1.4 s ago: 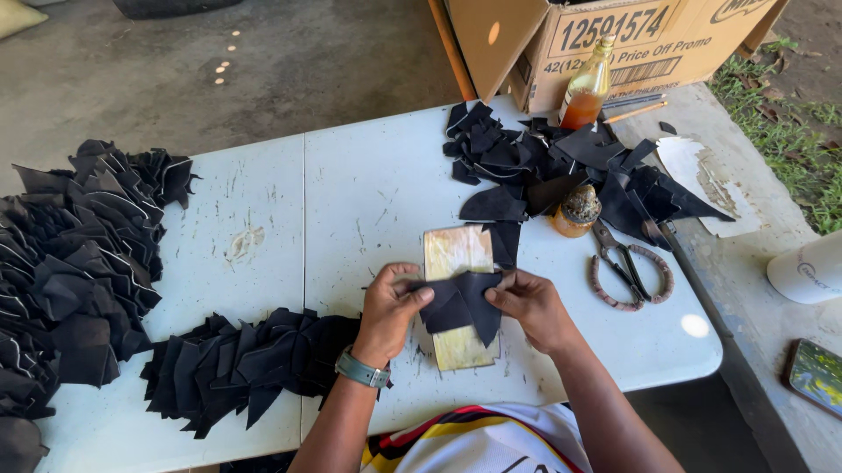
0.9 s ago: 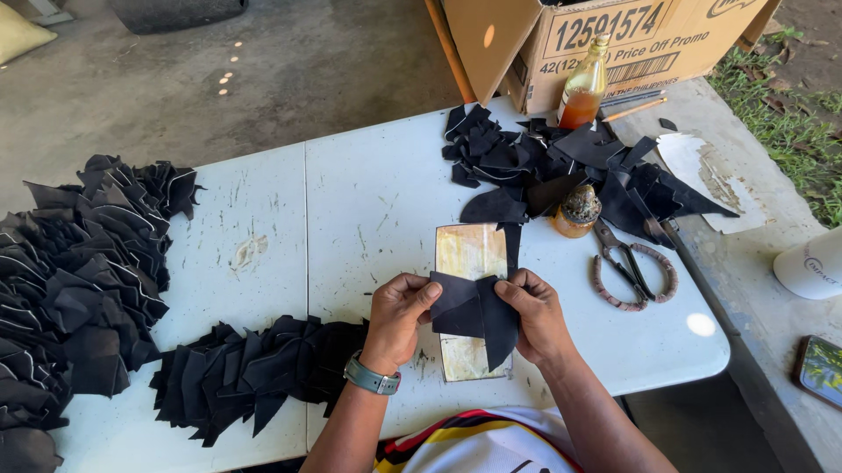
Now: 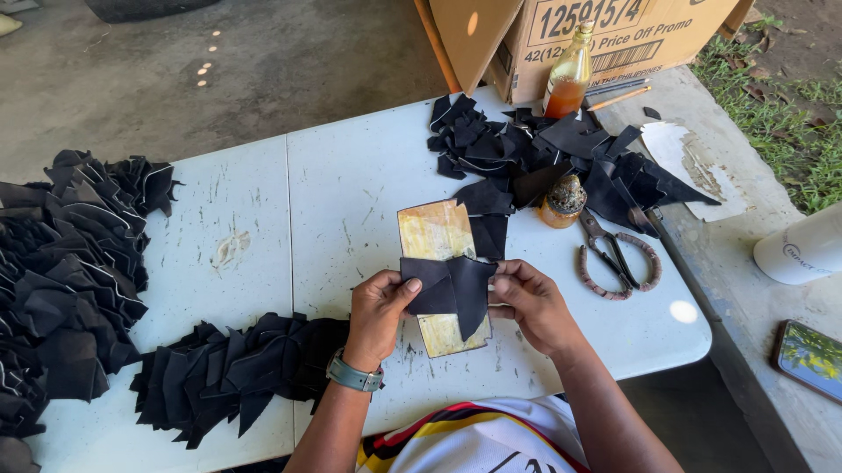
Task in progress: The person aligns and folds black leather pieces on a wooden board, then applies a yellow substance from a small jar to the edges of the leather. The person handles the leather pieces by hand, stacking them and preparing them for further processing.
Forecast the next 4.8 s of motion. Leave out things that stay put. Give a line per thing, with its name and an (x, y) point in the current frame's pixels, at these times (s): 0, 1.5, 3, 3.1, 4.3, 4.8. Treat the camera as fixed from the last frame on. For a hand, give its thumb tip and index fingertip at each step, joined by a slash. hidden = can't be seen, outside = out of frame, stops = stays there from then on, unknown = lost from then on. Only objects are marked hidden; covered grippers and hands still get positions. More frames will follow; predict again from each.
yellow-stained wooden board: (443, 276) (545, 347) (498, 313) (498, 313) (492, 326) (470, 300)
joined black leather pair: (449, 289) (339, 349) stops
four-sided black leather piece: (488, 235) (475, 229) (492, 299) (480, 293) (473, 312) (447, 289)
pointed black leather piece: hidden (497, 244) (528, 335) (641, 329) (530, 338) (539, 366)
left hand: (417, 282)/(417, 286) (483, 241)/(453, 224) (467, 297)/(461, 287) (464, 295)/(456, 285) (464, 315)/(459, 299) (430, 289)/(425, 278)
right hand: (502, 280)/(491, 271) (562, 337)/(550, 326) (575, 313)/(574, 310) (641, 313)/(640, 311) (509, 311)/(498, 288) (512, 330)/(502, 326)

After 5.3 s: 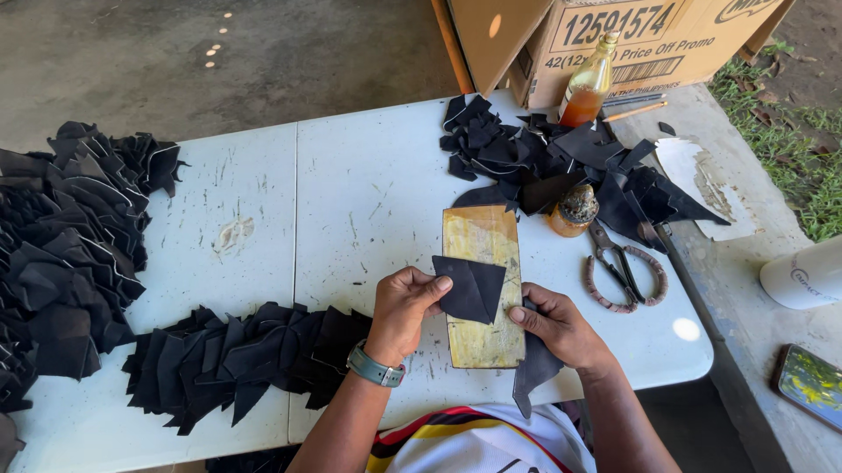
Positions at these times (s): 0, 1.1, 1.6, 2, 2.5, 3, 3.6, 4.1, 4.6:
yellow-stained wooden board: (483, 286) (444, 274) (438, 283) (449, 289) stops
four-sided black leather piece: (470, 288) (432, 284) (430, 292) (439, 298) (438, 299) (436, 291) (439, 295) stops
pointed black leather piece: (535, 361) (542, 328) (503, 307) (492, 306) (487, 307) (509, 342) (510, 345) (509, 344) (493, 314)
left hand: (445, 279)/(436, 287) (429, 275)/(435, 270) (429, 283)/(433, 276) (435, 289)/(441, 281) (436, 290)/(442, 284) (425, 278)/(433, 269) (398, 267)/(430, 268) (429, 280)/(436, 276) (431, 286)/(440, 284)
right hand: (512, 311)/(497, 300) (542, 337)/(529, 282) (514, 298)/(506, 279) (503, 293)/(497, 267) (500, 296)/(493, 272) (490, 316)/(481, 305) (491, 318)/(482, 302) (493, 318)/(484, 301) (494, 297)/(493, 274)

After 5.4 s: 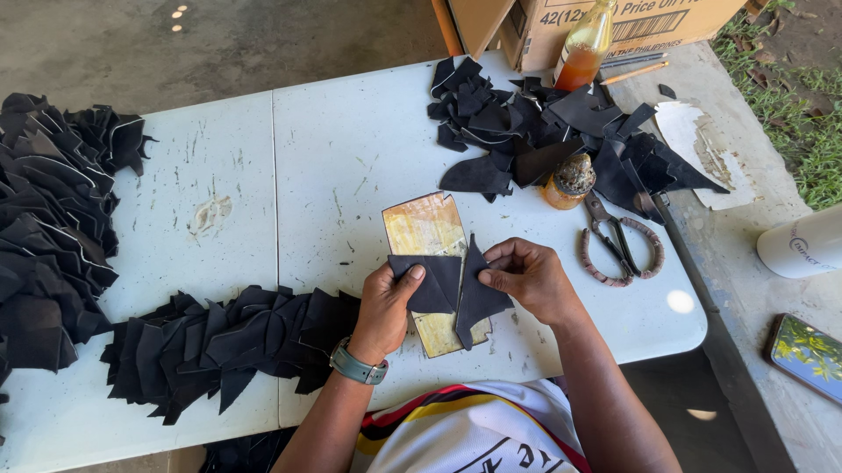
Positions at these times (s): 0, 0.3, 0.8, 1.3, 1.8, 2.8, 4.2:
yellow-stained wooden board: (435, 273) (437, 275) (437, 274) (438, 275) (440, 275) (435, 254) (430, 249)
four-sided black leather piece: (428, 282) (431, 284) (431, 283) (430, 283) (431, 281) (420, 249) (418, 248)
pointed black leather piece: (479, 293) (478, 293) (479, 294) (478, 296) (471, 305) (433, 298) (423, 308)
left hand: (420, 269)/(429, 266) (422, 270)/(432, 268) (421, 271)/(431, 266) (421, 269)/(431, 266) (427, 267)/(436, 261) (431, 239)/(441, 235) (426, 236)/(429, 235)
right hand: (483, 277)/(484, 261) (483, 277)/(484, 262) (482, 278)/(484, 262) (482, 282)/(483, 264) (495, 277)/(484, 262) (441, 339)/(435, 293) (434, 328)/(454, 279)

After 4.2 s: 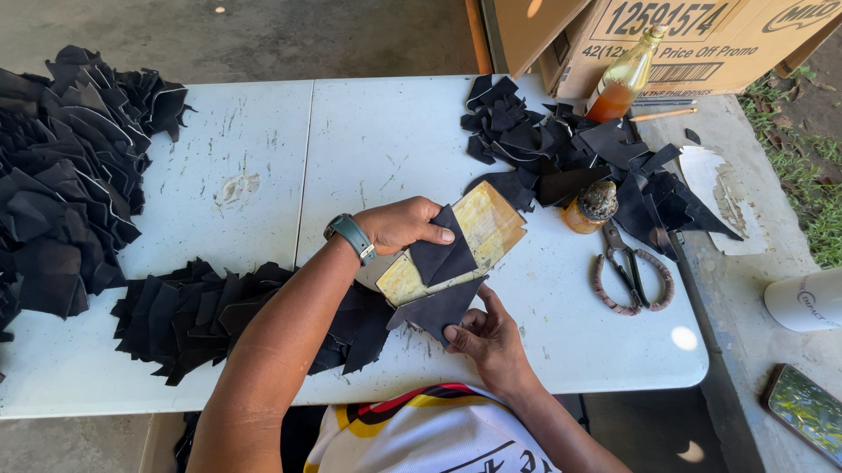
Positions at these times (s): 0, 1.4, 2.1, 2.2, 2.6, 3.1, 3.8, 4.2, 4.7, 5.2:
yellow-stained wooden board: (453, 252) (451, 258) (450, 261) (452, 260) (452, 261) (451, 262) (446, 268) stops
four-sided black leather piece: (441, 250) (439, 255) (441, 256) (441, 255) (441, 255) (442, 258) (448, 266) stops
pointed black leather piece: (438, 310) (440, 305) (440, 305) (440, 305) (441, 305) (441, 307) (468, 299) (479, 299) (493, 295) (495, 294)
left hand: (451, 239)/(452, 239) (451, 242)/(453, 242) (452, 244)/(455, 245) (452, 244)/(455, 245) (453, 244)/(456, 245) (453, 245)/(456, 246) (438, 264)/(430, 246) (441, 265)/(443, 255) (468, 293)/(469, 280) (469, 289)/(468, 278)
right hand: (448, 330)/(471, 285) (454, 325)/(495, 273) (458, 330)/(471, 276) (461, 326)/(471, 278) (465, 315)/(468, 285) (461, 319)/(466, 286) (496, 299)/(507, 254) (492, 306)/(493, 263) (489, 301)/(488, 282) (488, 299)/(485, 287)

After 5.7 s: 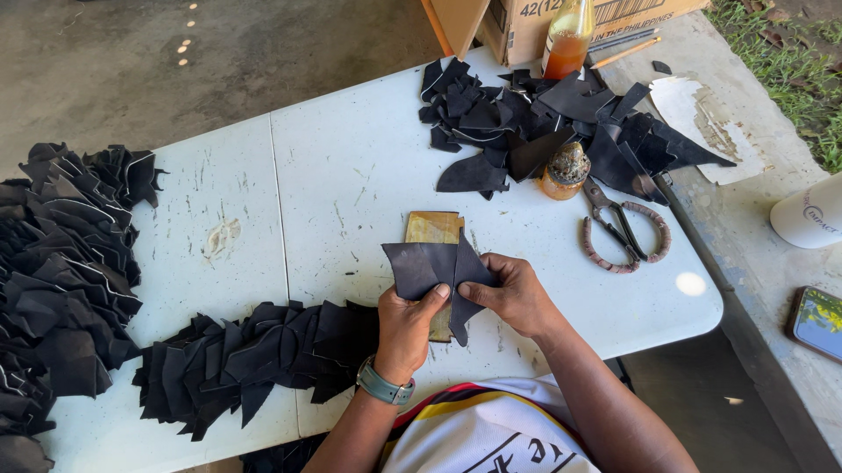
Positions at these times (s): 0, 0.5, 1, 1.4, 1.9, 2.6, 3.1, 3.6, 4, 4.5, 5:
four-sided black leather piece: (421, 269) (422, 278) (435, 303) (437, 314) (429, 311) (428, 313) (434, 315) (434, 284) stops
pointed black leather piece: (470, 282) (474, 293) (474, 310) (475, 319) (466, 314) (465, 322) (469, 331) (477, 307) (475, 317) (479, 302) (482, 312)
left hand: (445, 287)/(443, 277) (443, 299)/(446, 283) (432, 295)/(438, 278) (443, 306)/(435, 289) (443, 305)/(434, 293) (438, 297)/(439, 287) (443, 293)/(443, 287) (449, 289)/(450, 275) (452, 293)/(450, 277) (455, 290)/(454, 280) (455, 301)/(451, 280)
right hand: (461, 289)/(464, 284) (466, 295)/(469, 283) (467, 310)/(465, 295) (468, 310)/(477, 296) (456, 314)/(459, 291) (459, 291)/(454, 289) (456, 293)/(458, 291) (479, 288)/(477, 278) (478, 298)/(472, 295) (478, 299)/(475, 293) (477, 306)/(475, 289)

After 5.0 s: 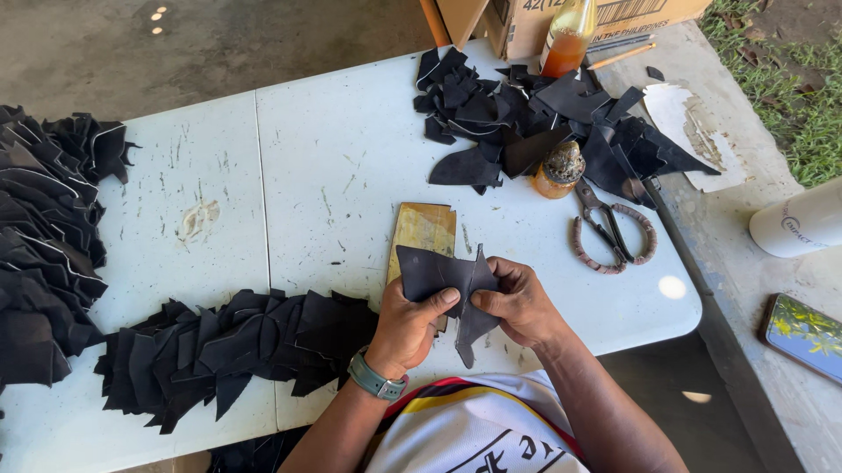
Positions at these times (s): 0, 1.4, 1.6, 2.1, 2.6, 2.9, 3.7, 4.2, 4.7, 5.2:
four-sided black leather piece: (432, 277) (461, 259) (459, 260) (462, 258) (461, 262) (462, 257) (467, 259) (467, 259) (468, 268) (438, 282)
pointed black leather piece: (479, 305) (500, 265) (500, 263) (502, 260) (503, 265) (503, 258) (505, 265) (508, 265) (512, 277) (500, 286)
left hand: (454, 293)/(449, 272) (476, 286)/(474, 263) (477, 285)/(475, 263) (477, 284)/(477, 261) (476, 285)/(476, 261) (477, 286)/(474, 262) (475, 286)/(475, 263) (476, 285)/(475, 262) (479, 295)/(463, 251) (426, 279)/(412, 230)
right hand: (474, 299)/(472, 282) (495, 313)/(517, 251) (497, 310)/(514, 251) (492, 300)/(511, 244) (479, 292)/(494, 242) (493, 324)/(505, 268) (483, 301)/(500, 244) (483, 304)/(499, 247) (517, 286)/(532, 253) (499, 286)/(512, 279)

